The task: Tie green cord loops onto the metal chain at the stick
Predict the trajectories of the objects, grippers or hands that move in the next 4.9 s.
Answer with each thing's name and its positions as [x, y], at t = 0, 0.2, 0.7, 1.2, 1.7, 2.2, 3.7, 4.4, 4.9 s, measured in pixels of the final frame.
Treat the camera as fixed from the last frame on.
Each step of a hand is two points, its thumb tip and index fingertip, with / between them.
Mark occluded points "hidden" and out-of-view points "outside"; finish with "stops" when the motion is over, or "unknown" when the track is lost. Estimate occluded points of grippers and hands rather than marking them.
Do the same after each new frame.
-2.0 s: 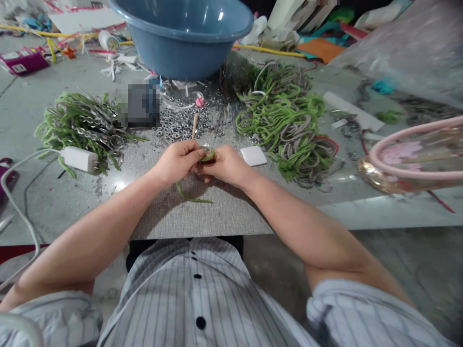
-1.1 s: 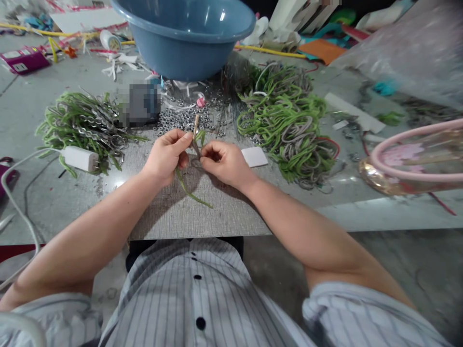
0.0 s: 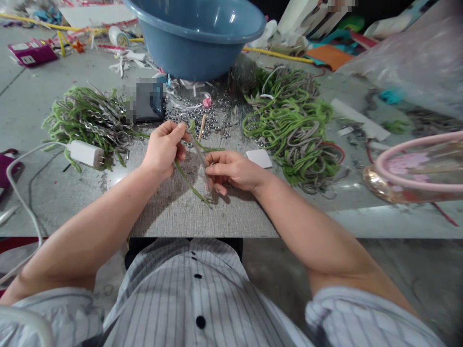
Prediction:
green and grey cord bundle with metal links: [198, 154] [196, 154] [196, 154] [196, 154] [201, 162] [206, 166] [200, 153] [197, 158] [198, 164]
left hand: [183, 125]/[178, 136] [181, 119]/[176, 131] [180, 120]/[175, 132] [183, 124]/[177, 134] [194, 128]/[189, 139] [211, 146]/[205, 154] [205, 150]/[198, 153] [185, 152]/[182, 159] [185, 166]/[197, 161]
right hand: [203, 175]/[208, 172] [199, 171]/[204, 170] [199, 174]/[198, 178] [198, 186]/[215, 187] [203, 158]/[205, 156] [214, 146]/[214, 151] [203, 110]/[208, 124] [216, 158]/[222, 160] [204, 172]/[202, 170]

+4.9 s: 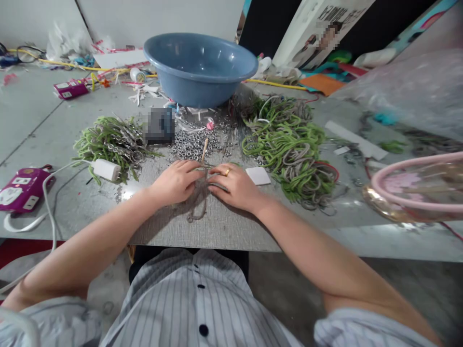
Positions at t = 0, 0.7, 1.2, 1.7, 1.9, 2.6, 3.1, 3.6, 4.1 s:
left hand: [191, 181]/[202, 177] [199, 177]/[200, 166] [199, 170]/[197, 154] [201, 172]/[201, 157] [200, 174]/[198, 156] [199, 183]/[203, 178] [198, 182]/[204, 171] [195, 184]/[205, 184] [195, 191]/[196, 194]
right hand: [208, 187]/[206, 185] [203, 191]/[201, 181] [203, 191]/[202, 182] [205, 189]/[204, 184] [206, 189]/[204, 183] [206, 184]/[201, 166] [206, 181]/[203, 164] [206, 195]/[203, 190] [209, 201]/[219, 203]

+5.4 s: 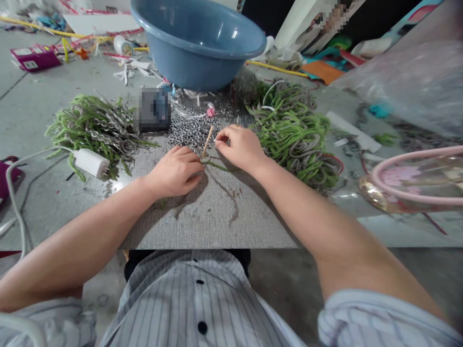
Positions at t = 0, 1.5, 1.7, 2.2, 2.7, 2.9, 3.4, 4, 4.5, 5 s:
left hand: [199, 175]/[199, 174] [186, 159]/[191, 159] [184, 158]/[191, 157] [216, 176]/[204, 170] [210, 168]/[203, 174] [210, 167]/[203, 173] [205, 171]/[203, 175] [199, 173]/[197, 175] [196, 170]/[199, 171] [201, 170]/[200, 172]
right hand: [218, 144]/[215, 145] [236, 155]/[236, 154] [238, 153]/[236, 157] [214, 168]/[212, 174] [211, 171]/[203, 169] [211, 170]/[206, 171] [211, 174]/[210, 177] [217, 170]/[214, 174] stops

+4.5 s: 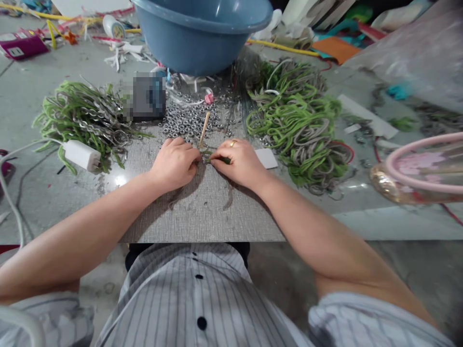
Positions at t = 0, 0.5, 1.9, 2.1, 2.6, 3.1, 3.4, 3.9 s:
green and grey cord bundle with metal links: [205, 157] [205, 156] [204, 156] [204, 157] [203, 158] [198, 161] stops
left hand: [191, 162]/[196, 163] [197, 161]/[196, 163] [197, 158]/[195, 163] [197, 158]/[194, 164] [196, 159]/[194, 164] [170, 162]/[167, 165] [160, 165]/[154, 167] [163, 171]/[152, 169]

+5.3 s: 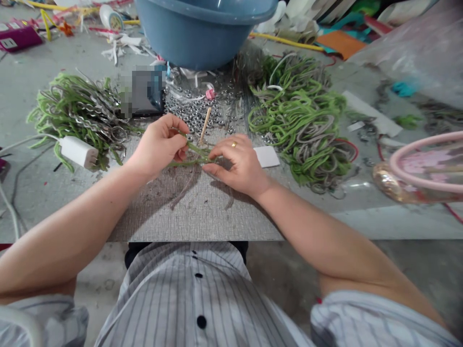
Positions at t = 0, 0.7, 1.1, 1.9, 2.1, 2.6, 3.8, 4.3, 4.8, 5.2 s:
green and grey cord bundle with metal links: [200, 158] [205, 154] [209, 157] [210, 155] [210, 156] [210, 158] [203, 156] [207, 154] stops
left hand: [182, 142]/[185, 134] [202, 155]/[213, 136] [203, 155]/[209, 157] [200, 150]/[206, 154] [202, 152]/[208, 156] [205, 153]/[210, 155] [193, 151]/[199, 155] [198, 154]/[201, 158] [204, 155]/[206, 159] [198, 157]/[202, 160]
right hand: [200, 168]/[204, 164] [211, 152]/[209, 157] [211, 152]/[211, 158] [224, 137]/[213, 155] [217, 142]/[215, 165] [212, 147]/[216, 158] [191, 199]/[186, 186] [209, 158]/[207, 150] [210, 152]/[210, 161] [207, 158]/[209, 159]

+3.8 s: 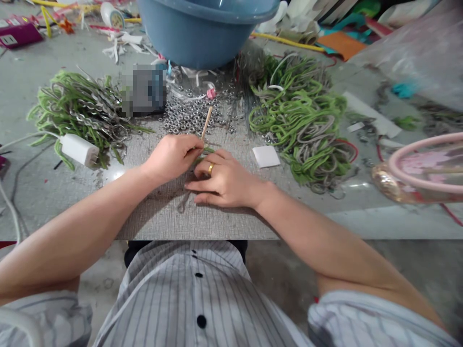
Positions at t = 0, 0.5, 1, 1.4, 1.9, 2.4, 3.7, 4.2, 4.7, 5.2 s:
left hand: [194, 150]/[200, 154] [198, 153]/[202, 157] [205, 154]/[207, 158] [199, 156]/[203, 159] [196, 159]/[197, 163] [199, 159]/[198, 163] [204, 162]/[203, 159] [203, 162]/[203, 158] [189, 163]/[189, 157] [184, 160]/[182, 165]
right hand: [192, 198]/[186, 185] [210, 157]/[207, 149] [211, 151]/[211, 160] [208, 157]/[209, 158] [208, 162]/[207, 159] [207, 162]/[204, 159] [214, 161]/[214, 164] [225, 154]/[226, 157] [217, 153]/[215, 148] [215, 157]/[216, 160]

